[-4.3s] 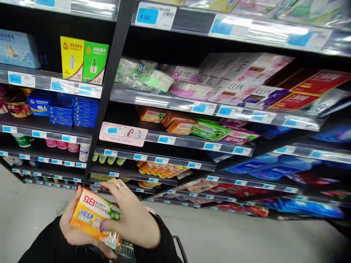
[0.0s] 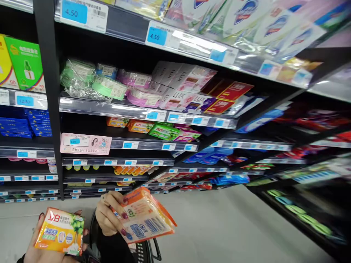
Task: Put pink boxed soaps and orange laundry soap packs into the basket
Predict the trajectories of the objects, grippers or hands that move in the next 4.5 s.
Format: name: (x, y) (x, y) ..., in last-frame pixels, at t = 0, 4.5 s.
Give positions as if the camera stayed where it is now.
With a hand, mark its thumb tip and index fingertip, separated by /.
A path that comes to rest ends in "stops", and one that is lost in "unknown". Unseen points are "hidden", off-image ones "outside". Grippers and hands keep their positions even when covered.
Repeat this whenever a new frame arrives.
right hand: (126, 198)/(123, 204) (83, 206)/(77, 193)

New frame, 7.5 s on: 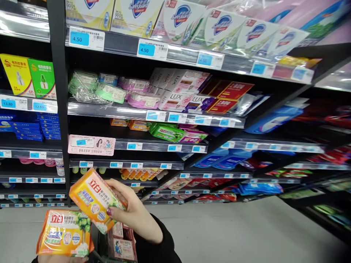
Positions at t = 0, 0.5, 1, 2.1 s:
orange laundry soap pack: hidden hidden (49, 227) (81, 220)
orange laundry soap pack: (97, 199) (96, 195) (79, 226) (92, 212)
right hand: (106, 211)/(98, 186) (101, 211)/(89, 207) (92, 207)/(83, 200) (81, 229)/(92, 194)

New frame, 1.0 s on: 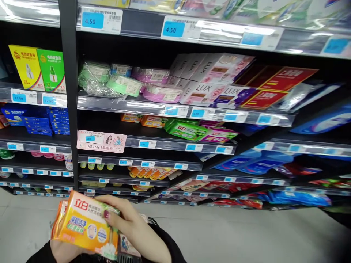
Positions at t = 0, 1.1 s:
orange laundry soap pack: (58, 219) (89, 216)
orange laundry soap pack: (89, 225) (100, 209)
left hand: (73, 210)/(88, 209) (63, 206)/(80, 204)
right hand: (103, 207)/(92, 199) (90, 226)/(101, 191)

